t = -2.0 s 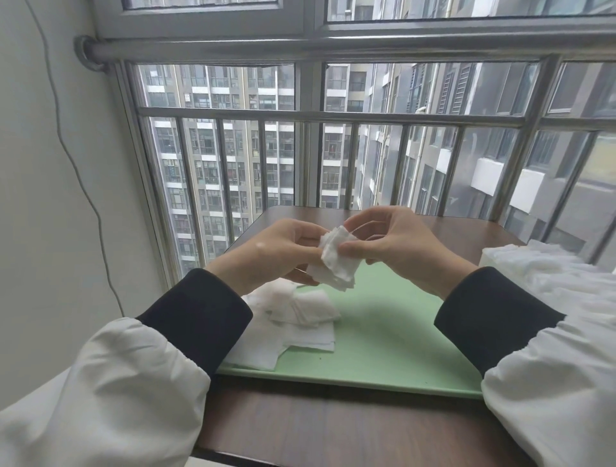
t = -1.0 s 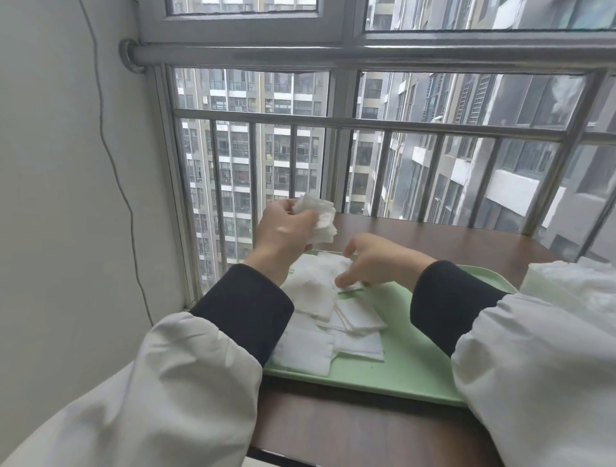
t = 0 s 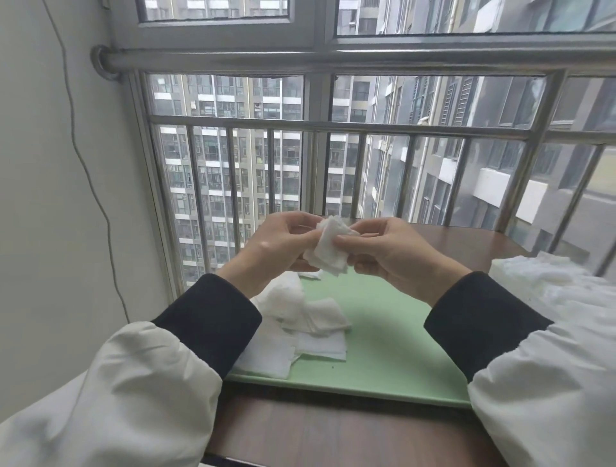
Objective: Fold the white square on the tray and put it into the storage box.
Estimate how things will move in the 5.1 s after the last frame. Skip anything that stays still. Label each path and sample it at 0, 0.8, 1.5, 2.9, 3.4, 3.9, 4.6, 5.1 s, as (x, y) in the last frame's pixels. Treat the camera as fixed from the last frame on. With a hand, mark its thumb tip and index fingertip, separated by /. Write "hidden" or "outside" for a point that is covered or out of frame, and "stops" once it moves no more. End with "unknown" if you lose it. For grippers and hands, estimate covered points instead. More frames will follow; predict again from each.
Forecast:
stack of white cotton pads: (330, 246) (397, 227) outside outside (600, 323) (604, 338) hidden hidden
left hand: (329, 228)/(329, 227) (396, 249)/(390, 204) outside (573, 321)/(548, 283) (573, 316)/(547, 290) (561, 327)/(553, 282) (366, 269)/(362, 253) (280, 255)/(288, 252)
right hand: (334, 243)/(334, 244) (393, 220)/(407, 194) outside outside/(603, 310) (600, 334)/(584, 315) (591, 334)/(598, 334) (399, 280)/(398, 289) (337, 255)/(315, 258)

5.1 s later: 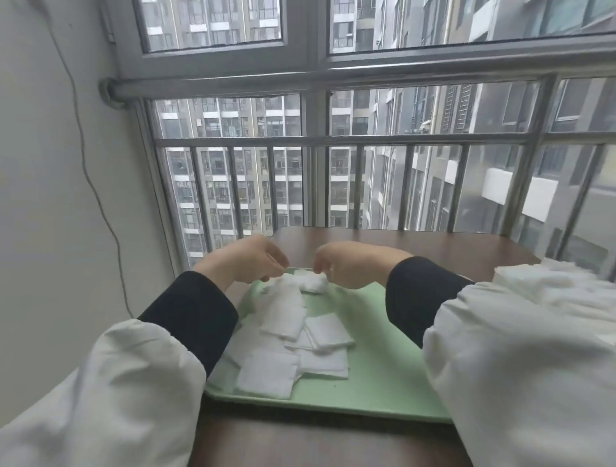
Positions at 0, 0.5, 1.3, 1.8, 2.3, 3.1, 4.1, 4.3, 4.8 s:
stack of white cotton pads: (287, 285) (288, 289) (290, 261) (290, 256) (304, 263) (324, 265) (306, 261) (306, 262) (313, 264)
left hand: (280, 271)/(288, 268) (288, 297)/(287, 271) (291, 255)/(286, 250) (292, 252)/(284, 244) (315, 259)/(308, 254) (313, 252)/(329, 257) (306, 254)/(306, 249) (306, 255)/(305, 251) (312, 259)/(307, 253)
right hand: (336, 269)/(315, 272) (315, 295)/(316, 278) (322, 291)/(315, 287) (345, 308)/(331, 294) (324, 266)/(328, 265) (325, 262)/(337, 253) (322, 352)/(318, 318) (326, 353)/(334, 326) (340, 291)/(341, 284)

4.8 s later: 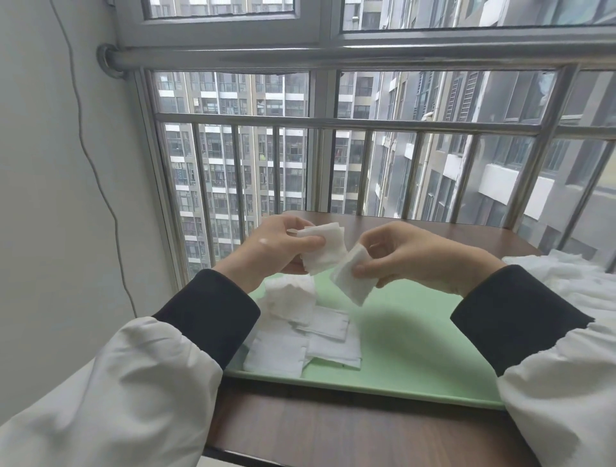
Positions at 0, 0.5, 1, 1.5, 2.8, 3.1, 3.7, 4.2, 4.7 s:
stack of white cotton pads: (323, 246) (342, 246) (366, 227) (577, 228) outside outside outside outside outside
left hand: (322, 241)/(317, 235) (337, 234)/(343, 235) (366, 226)/(369, 217) (530, 249)/(512, 240) outside outside/(593, 274) outside/(600, 296) (604, 316)/(586, 283) outside/(603, 295)
right hand: (352, 274)/(352, 268) (339, 239)/(350, 244) (354, 227)/(369, 207) (577, 236)/(576, 217) outside outside outside outside outside

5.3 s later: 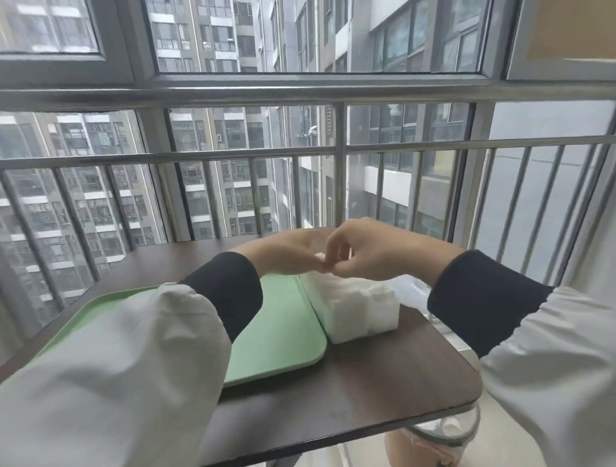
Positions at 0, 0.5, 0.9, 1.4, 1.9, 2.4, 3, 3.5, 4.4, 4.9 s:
stack of white cotton pads: hidden (95, 343) (95, 343) (94, 340) (94, 294) (109, 287) (67, 284) (56, 282) (94, 282) (92, 287)
left hand: (337, 270)/(349, 258) (111, 310)/(136, 289) (100, 337)/(113, 310) (115, 331)/(119, 319) (108, 287)/(107, 283) (109, 275)/(129, 274) (72, 281)/(75, 270) (54, 277)/(46, 269) (100, 288)/(103, 268) (92, 263)/(117, 273)
right hand: (330, 266)/(323, 272) (163, 297)/(157, 303) (119, 341)/(129, 326) (117, 371)/(146, 341) (132, 299)/(133, 297) (117, 289)/(126, 292) (138, 293)/(147, 302) (101, 341)/(82, 321) (94, 289)/(112, 279) (91, 288)/(133, 285)

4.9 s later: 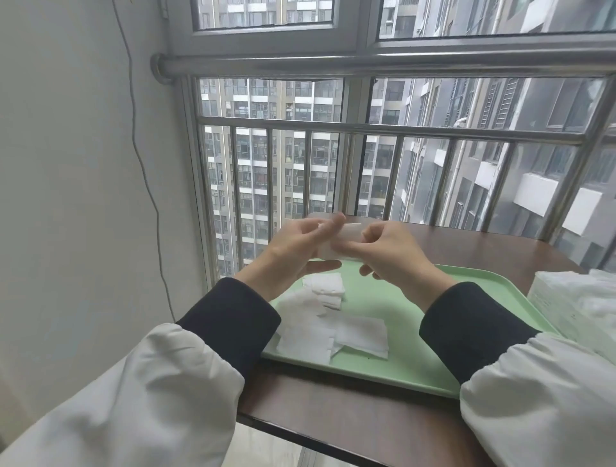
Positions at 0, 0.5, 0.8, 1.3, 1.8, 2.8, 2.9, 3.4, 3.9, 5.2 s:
stack of white cotton pads: (341, 241) (309, 232) (309, 233) (332, 242) (336, 242) (301, 232) (301, 232) (349, 245) (347, 246) (357, 240)
left hand: (343, 217)/(349, 232) (305, 216)/(306, 223) (306, 217)/(306, 224) (326, 244)/(329, 228) (322, 221)/(341, 232) (290, 232)/(297, 223) (289, 232)/(296, 224) (332, 242)/(327, 231) (320, 220)/(336, 228) (339, 214)/(356, 227)
right hand: (328, 241)/(361, 249) (318, 284)/(316, 262) (325, 275)/(328, 261) (339, 246)/(345, 243) (338, 242)/(346, 244) (325, 290)/(331, 287) (334, 280)/(333, 278) (357, 253)/(344, 244) (344, 257)/(345, 253) (351, 231)/(371, 232)

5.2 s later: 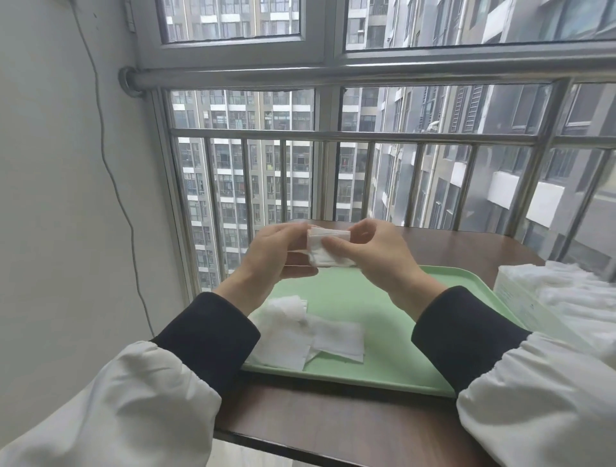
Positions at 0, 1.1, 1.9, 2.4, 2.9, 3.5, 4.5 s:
stack of white cotton pads: (329, 246) outside outside outside outside outside hidden
left hand: (311, 222)/(328, 234) outside/(596, 274) outside/(608, 300) outside/(586, 297) (598, 321)/(589, 286) outside/(593, 298) (329, 293)/(333, 278)
right hand: (323, 238)/(343, 237) outside outside outside outside outside (375, 296)/(368, 306)

